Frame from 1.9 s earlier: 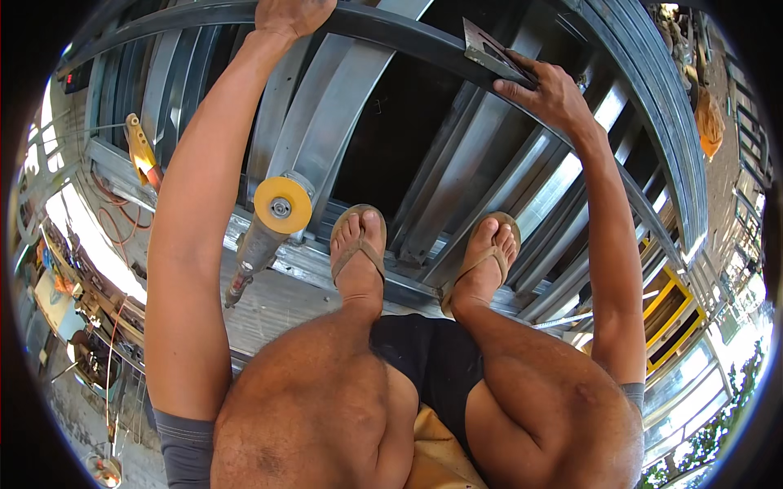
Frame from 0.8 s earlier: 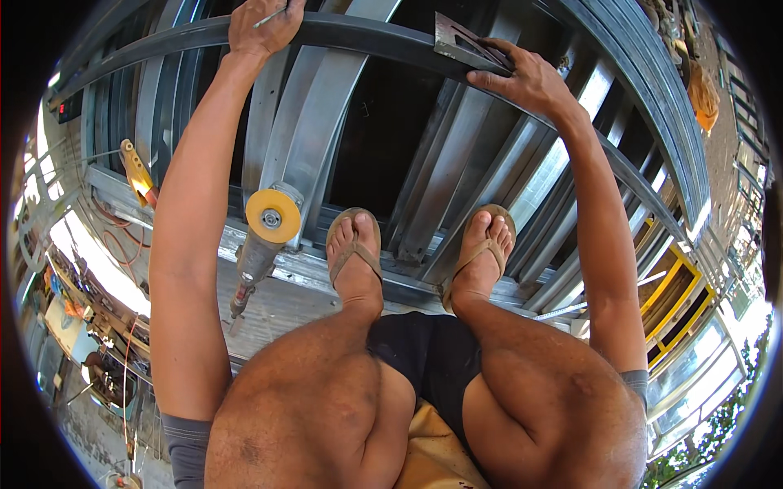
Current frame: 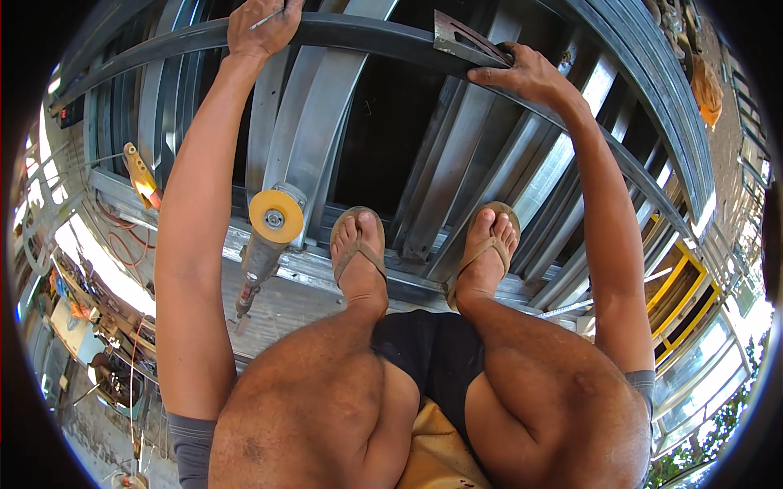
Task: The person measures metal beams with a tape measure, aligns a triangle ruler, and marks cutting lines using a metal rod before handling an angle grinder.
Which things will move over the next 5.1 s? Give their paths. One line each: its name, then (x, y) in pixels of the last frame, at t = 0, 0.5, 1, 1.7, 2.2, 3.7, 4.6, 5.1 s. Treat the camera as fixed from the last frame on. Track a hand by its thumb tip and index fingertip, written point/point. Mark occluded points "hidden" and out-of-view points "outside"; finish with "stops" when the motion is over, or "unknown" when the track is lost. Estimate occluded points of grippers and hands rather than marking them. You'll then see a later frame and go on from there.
thin metal rod: (267, 18) (272, 14) (274, 11) (268, 20) (270, 17) (264, 51) (276, 101) (309, 128)
long dark steel square tube: (385, 39) (385, 37) (385, 36) (388, 39) (392, 38) (388, 44) (377, 53) (414, 60)
left hand: outside outside outside outside outside (290, 1)/(287, 4) (285, 14)/(283, 12) (387, 60)/(402, 65)
right hand: (472, 83)/(499, 57) (473, 81)/(501, 50) (472, 79)/(500, 53) (468, 78)/(499, 68) (469, 73)/(501, 63) (460, 87)/(501, 59) (458, 103)/(510, 54) (457, 101)/(509, 51)

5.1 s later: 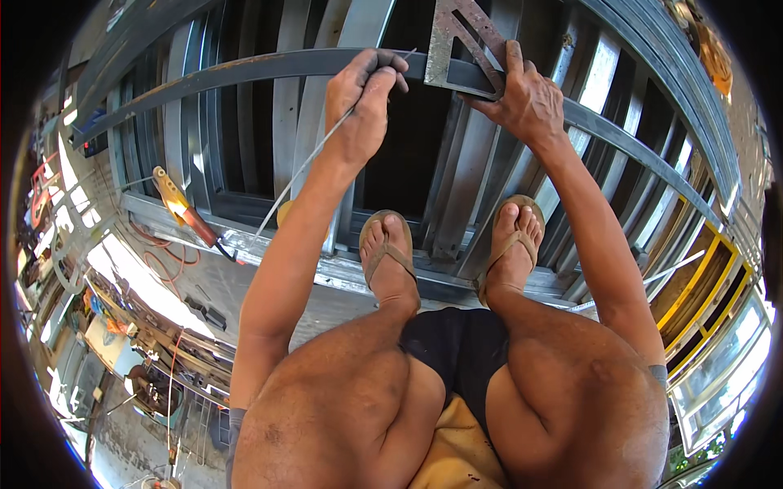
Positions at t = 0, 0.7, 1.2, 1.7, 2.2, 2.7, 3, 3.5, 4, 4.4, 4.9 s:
thin metal rod: (324, 141) (356, 163) (368, 222) (346, 164) (352, 171) (339, 158) (361, 188) (342, 159) (339, 161) (337, 163) (333, 144)
left hand: (388, 69)/(404, 71) (411, 88)/(426, 96) (415, 158)/(424, 168) (404, 84)/(420, 91) (407, 85)/(424, 92) (404, 75)/(423, 86) (411, 111)/(427, 123) (405, 78)/(420, 89) (416, 133)/(428, 146) (405, 90)/(420, 100) (403, 77)/(424, 87)

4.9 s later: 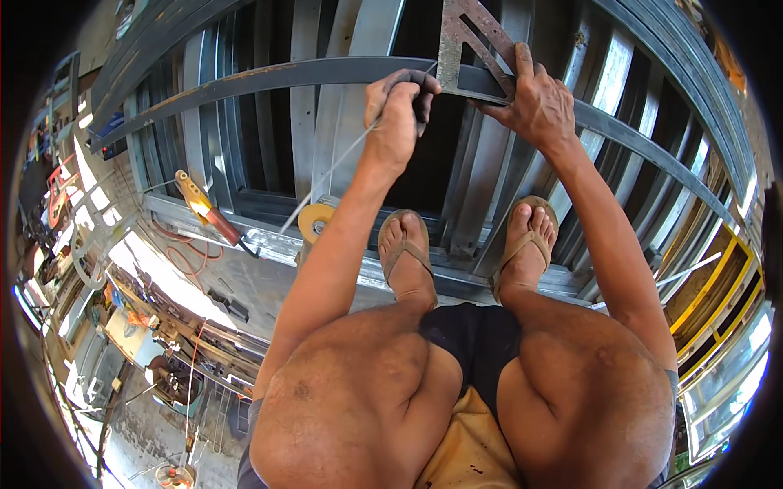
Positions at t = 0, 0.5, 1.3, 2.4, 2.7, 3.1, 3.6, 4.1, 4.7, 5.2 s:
metal triangle ruler: (472, 55) (469, 54) (468, 52) (468, 53) (469, 52) (468, 49) (469, 51) (473, 58) (473, 74) (475, 60)
thin metal rod: (349, 152) (385, 200) (380, 173) (369, 157) (350, 201) (281, 147) (301, 114) (299, 97) (289, 62) (286, 88)
long dark steel square tube: (420, 70) (420, 70) (420, 70) (420, 70) (420, 70) (420, 70) (411, 72) (401, 78) stops
left hand: (414, 85)/(435, 92) (423, 165)/(438, 179) (425, 102)/(439, 113) (425, 143)/(438, 153) (407, 148)/(422, 156) (294, 75)/(297, 70) (298, 54)/(301, 54) (301, 55)/(302, 59) (306, 60)/(302, 63) (308, 53)/(306, 57)
right hand: (481, 104)/(519, 45) (481, 105)/(518, 46) (479, 104)/(519, 45) (482, 102)/(519, 43) (480, 103)/(516, 44) (478, 102)/(516, 44) (480, 104)/(517, 45) (479, 104)/(517, 52) (486, 112)/(508, 78) (503, 110)/(520, 68)

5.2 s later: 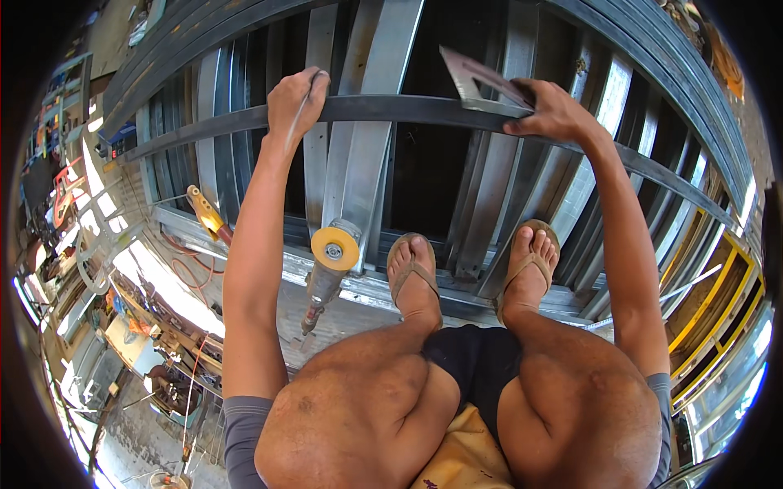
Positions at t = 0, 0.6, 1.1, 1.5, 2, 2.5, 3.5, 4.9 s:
metal triangle ruler: (482, 87) (525, 92) (518, 90) (543, 79) (521, 126) (492, 136) (480, 138) (473, 140)
thin metal rod: (300, 110) (304, 144) (295, 63) (291, 70) (299, 73) (334, 59) (281, 125) (288, 132)
long dark steel square tube: (412, 109) (413, 103) (417, 92) (414, 99) (412, 101) (411, 95) (402, 124) (402, 120)
left hand: (322, 76)/(319, 80) (312, 77)/(312, 84) (319, 61)/(311, 62) (319, 62)/(311, 66) (319, 59)/(313, 73) (327, 58)/(323, 62) (314, 76)/(310, 84) (312, 71)/(307, 76)
right hand: (509, 136)/(525, 94) (546, 141)/(558, 86) (546, 136)/(544, 91) (566, 112)/(569, 94) (562, 103)/(555, 87) (525, 102)/(530, 95) (518, 117)/(519, 104) (519, 118)/(518, 102)

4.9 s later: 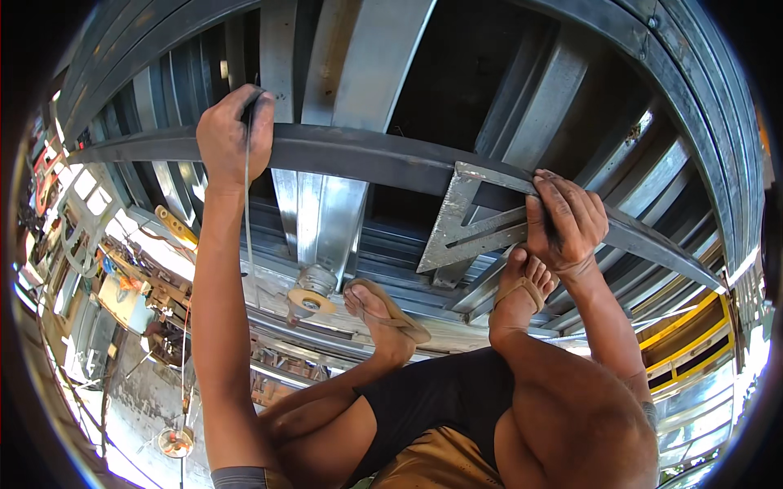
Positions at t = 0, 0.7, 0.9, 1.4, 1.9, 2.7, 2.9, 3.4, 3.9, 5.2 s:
thin metal rod: (247, 189) (233, 201) (232, 203) (234, 204) (241, 217) (234, 209) (233, 206) (231, 206) (237, 211) (230, 204)
right hand: (534, 191)/(541, 179) (531, 202)/(536, 182) stops

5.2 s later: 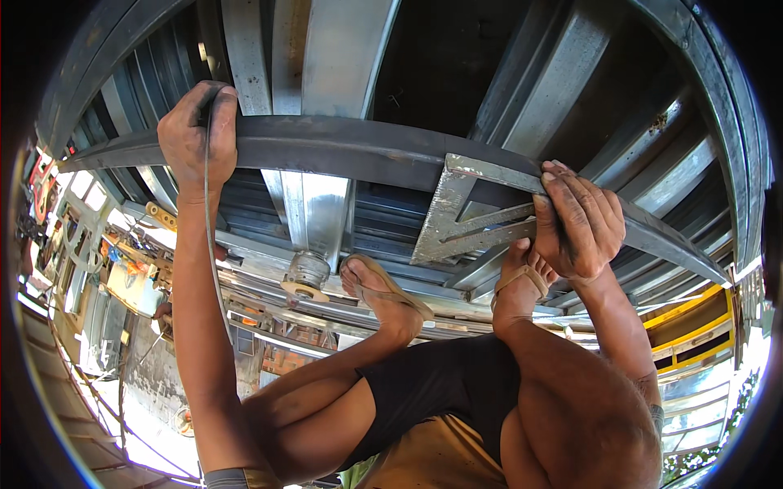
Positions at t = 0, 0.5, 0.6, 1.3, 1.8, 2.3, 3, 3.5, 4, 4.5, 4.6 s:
thin metal rod: (207, 208) (205, 203) (205, 204) (216, 190) (222, 177) (219, 181) (225, 181) (220, 199) (207, 206) (200, 206) (199, 205)
long dark steel square tube: (373, 152) (374, 149) (374, 150) (374, 134) (372, 128) (373, 132) (372, 131) (371, 142) (372, 154) (372, 162) (371, 162)
right hand: (544, 192)/(548, 174) (542, 191)/(547, 172) (542, 191)/(546, 172) (528, 177)/(549, 171) (531, 171)/(551, 168) unknown

